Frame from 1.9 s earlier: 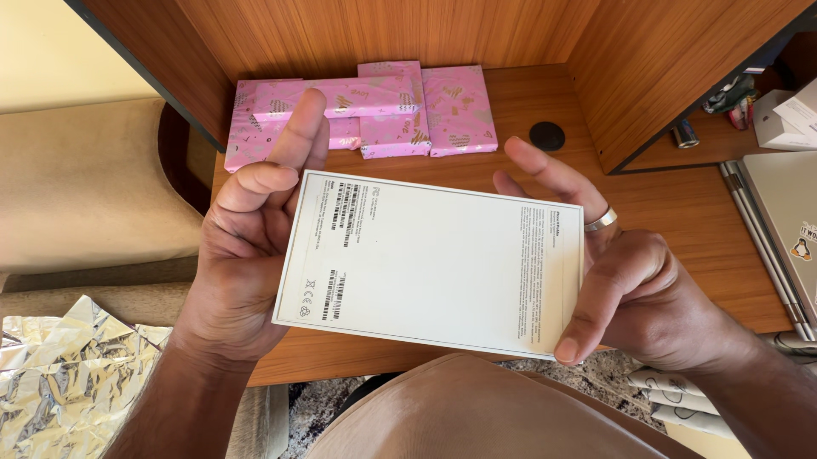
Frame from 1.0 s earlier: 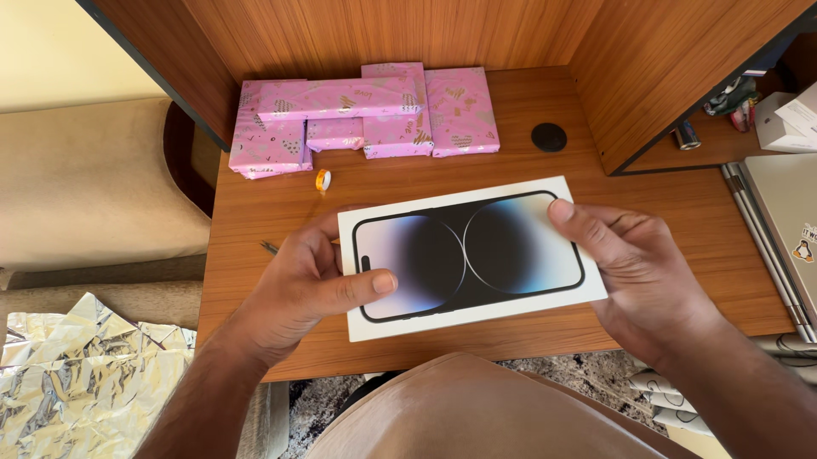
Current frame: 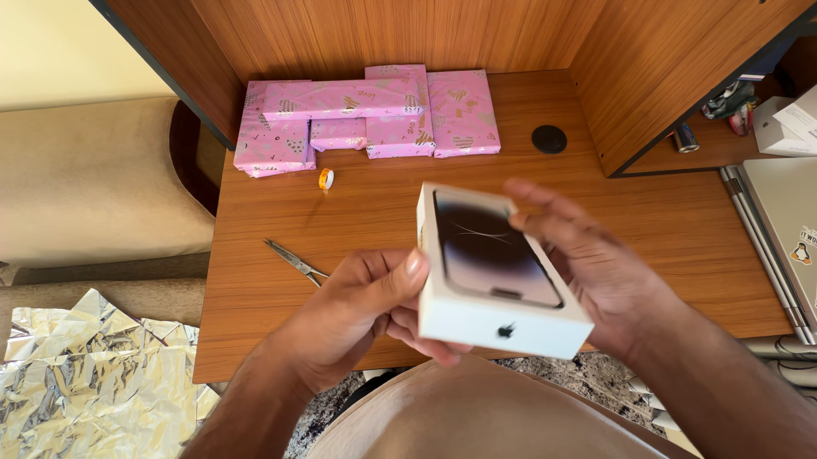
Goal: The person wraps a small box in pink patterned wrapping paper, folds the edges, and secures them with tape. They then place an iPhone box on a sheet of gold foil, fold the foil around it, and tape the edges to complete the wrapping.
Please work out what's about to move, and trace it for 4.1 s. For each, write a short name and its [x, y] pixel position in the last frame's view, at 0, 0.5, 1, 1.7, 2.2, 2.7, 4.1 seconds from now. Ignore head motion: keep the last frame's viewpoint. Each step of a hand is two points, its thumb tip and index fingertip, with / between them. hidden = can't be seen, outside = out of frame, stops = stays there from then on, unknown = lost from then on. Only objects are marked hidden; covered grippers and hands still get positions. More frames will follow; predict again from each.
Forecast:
white iPhone box: [498, 272] [499, 274] [451, 239] [458, 269] [466, 250] [426, 232] [581, 272]
pink wrapping sheet with foil backing: [96, 385] [96, 385] [96, 385] [96, 385] [96, 385] [96, 385] [315, 234]
left hand: [414, 253]/[456, 298] [401, 224]/[393, 306] [400, 251]/[397, 249] [340, 268]/[337, 266] outside outside [398, 233]/[392, 223]
right hand: [520, 217]/[505, 194] [517, 241]/[485, 238] [509, 260]/[522, 226] [473, 311]/[484, 289] [479, 290]/[490, 275] [440, 285]/[448, 261] [595, 328]/[604, 305]

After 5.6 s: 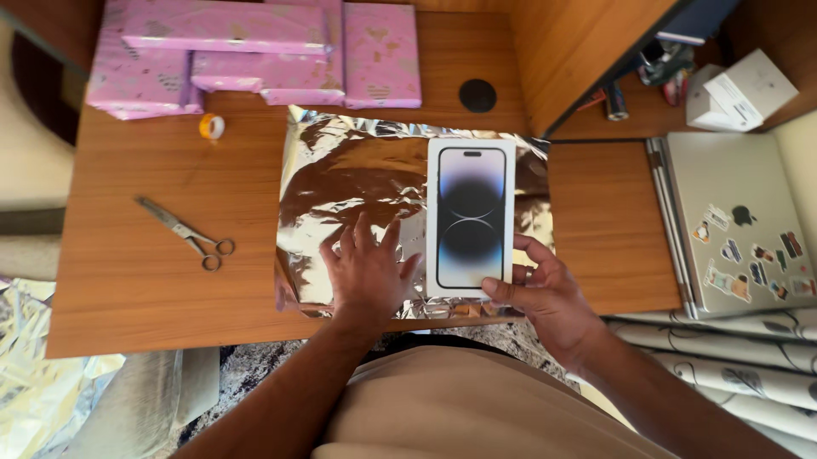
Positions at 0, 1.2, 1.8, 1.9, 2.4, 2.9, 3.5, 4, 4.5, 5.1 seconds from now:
white iPhone box: [471, 218] [316, 219] [319, 218] [319, 218] [319, 218] [319, 218] [319, 218] [319, 212] [336, 224] [335, 219]
pink wrapping sheet with foil backing: [408, 214] [362, 214] [380, 216] [380, 216] [380, 216] [380, 216] [380, 216] [380, 216] [380, 216] [386, 214]
left hand: [410, 257]/[389, 222] [298, 298]/[289, 254] [281, 259]/[249, 230] [280, 263]/[250, 233] [288, 300]/[248, 256] [175, 381]/[114, 336] [186, 323]/[141, 270] [301, 208]/[273, 157] [301, 250]/[259, 223] [302, 246]/[283, 229]
right hand: [488, 285]/[500, 245] [351, 260]/[377, 234] [402, 289]/[414, 267] [418, 301]/[425, 277] [444, 311]/[439, 279] [524, 330]/[518, 291] [505, 288]/[504, 250] [377, 226]/[366, 201] [358, 265]/[342, 231] [356, 277]/[346, 230]

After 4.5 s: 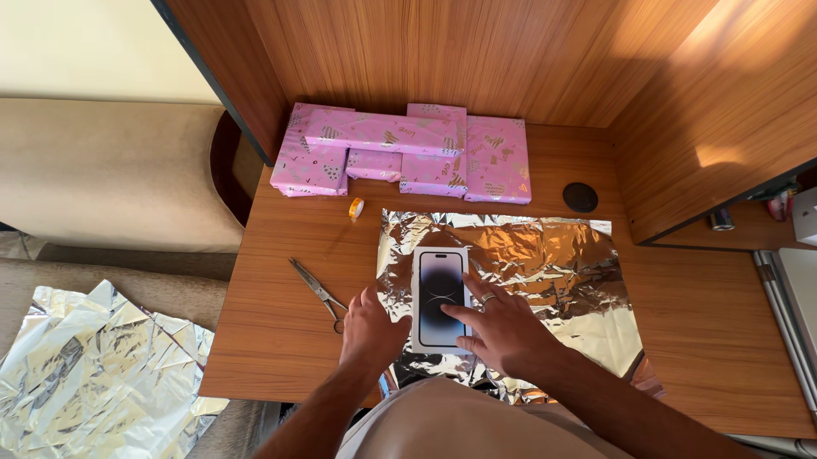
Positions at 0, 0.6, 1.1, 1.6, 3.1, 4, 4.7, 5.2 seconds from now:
pink wrapping sheet with foil backing: [507, 306] [508, 303] [510, 308] [511, 304] [502, 309] [527, 313] stops
left hand: [406, 321]/[370, 289] [409, 317]/[389, 297] [399, 315]/[385, 301] [431, 313]/[424, 289] [392, 322]/[383, 323] [434, 327]/[426, 295] [450, 350]/[413, 309] [427, 380]/[416, 338]
right hand: [461, 344]/[446, 307] [456, 354]/[448, 306] [461, 383]/[463, 337] [467, 411]/[466, 368] [458, 364]/[419, 327] [467, 364]/[445, 299] [457, 361]/[466, 348] [465, 367]/[458, 347]

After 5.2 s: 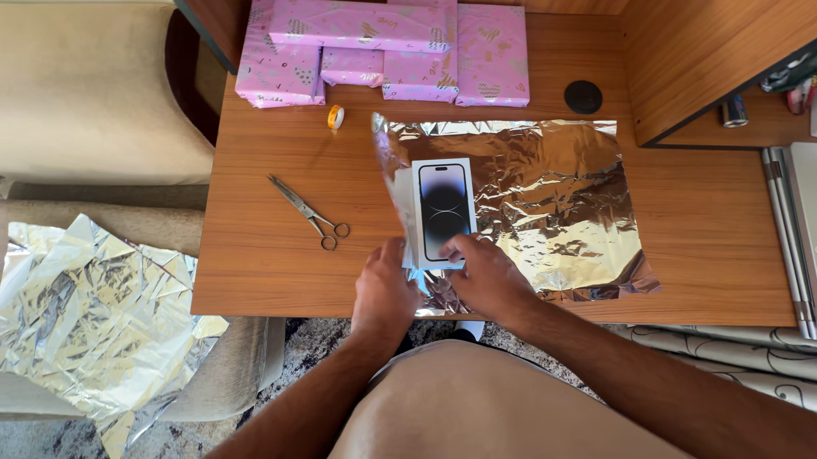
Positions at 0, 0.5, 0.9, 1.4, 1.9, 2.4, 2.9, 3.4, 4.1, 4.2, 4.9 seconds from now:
pink wrapping sheet with foil backing: [514, 212] [523, 211] [525, 207] [518, 209] [518, 202] [518, 203] [528, 210] [496, 195] [490, 172] [490, 170] [480, 170]
left hand: [416, 287]/[403, 248] [454, 297]/[435, 252] [446, 305]/[440, 263] [431, 339]/[443, 322] [450, 311]/[404, 281] [430, 312]/[411, 306] [424, 292]/[416, 292] [416, 215]/[446, 188] [421, 213]/[447, 187] [418, 205]/[446, 179] [405, 215]/[407, 204]
right hand: [453, 273]/[446, 255] [454, 261]/[449, 246] [439, 256]/[403, 218] [439, 251]/[431, 210] [448, 254]/[430, 209] [451, 247]/[429, 208] [456, 261]/[436, 220] [461, 269]/[419, 244] [433, 249]/[472, 226] stops

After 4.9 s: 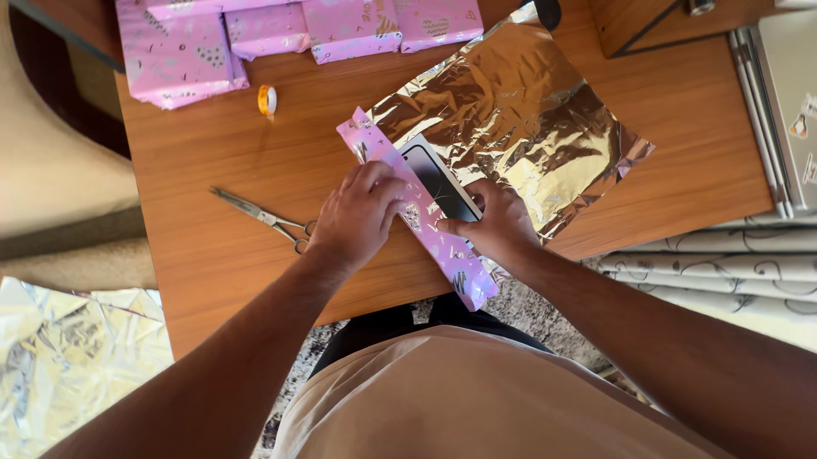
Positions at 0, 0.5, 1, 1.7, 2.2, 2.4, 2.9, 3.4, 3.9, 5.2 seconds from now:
white iPhone box: [431, 186] [431, 198] [429, 196] [430, 201] [416, 209] stops
pink wrapping sheet with foil backing: [495, 153] [487, 163] [485, 160] [503, 184] [508, 182] [477, 189] stops
small orange tape roll: [267, 99] [267, 99] [267, 99] [267, 99] [267, 99] [267, 99] [273, 98] [225, 72] [252, 3] [66, 91]
left hand: [398, 204]/[398, 191] [334, 159]/[333, 137] [310, 105]/[318, 97] [422, 249]/[416, 204] [404, 232]/[400, 209] [290, 188]/[282, 181] [282, 110]/[265, 113] [235, 84]/[226, 87] [286, 62]/[250, 4] [283, 182]/[68, 71]
right hand: [439, 229]/[468, 192] [434, 235]/[464, 200] [431, 237]/[465, 194] [430, 236]/[453, 216] [464, 223]/[486, 195] [494, 223]/[512, 203] [498, 241]/[517, 225] [462, 239]/[466, 213] [367, 135]/[377, 36] [337, 200]/[336, 136]

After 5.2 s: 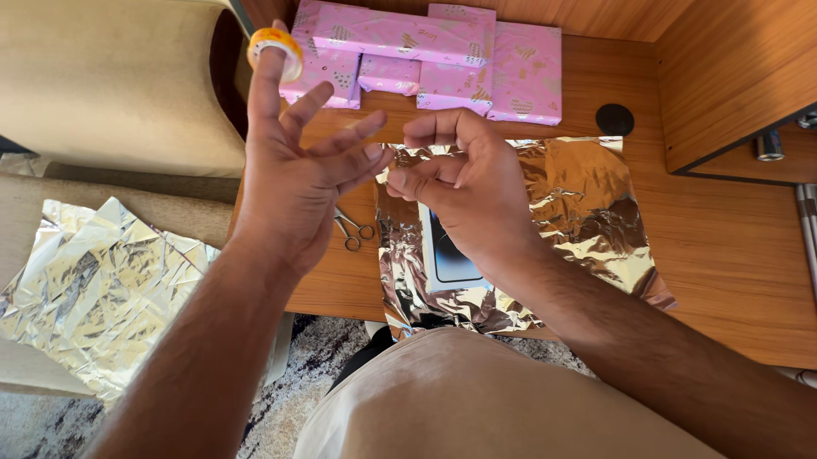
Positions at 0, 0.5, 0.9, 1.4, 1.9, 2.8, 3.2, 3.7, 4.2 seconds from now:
small orange tape roll: [274, 54] [243, 37] [186, 70] [227, 99] [233, 72] [308, 42] [316, 43] [313, 41] [293, 29]
metal scissors: [342, 222] [342, 222] [342, 222] [356, 230] [347, 211] [431, 195] [434, 188] [434, 186] [415, 184]
left hand: [367, 151]/[271, 47] [340, 139]/[241, 23] [310, 180]/[198, 51] [299, 209]/[253, 94] [308, 200]/[273, 63] [343, 202]/[329, 44] [348, 207]/[335, 43] [344, 205]/[336, 39] [329, 196]/[311, 29]
right hand: [398, 176]/[413, 135] [388, 141]/[387, 140] [360, 230]/[369, 212] [356, 240]/[364, 215] [349, 240]/[369, 228] [499, 245]/[476, 206] [509, 240]/[480, 202] [508, 234]/[484, 206] [477, 227]/[464, 200]

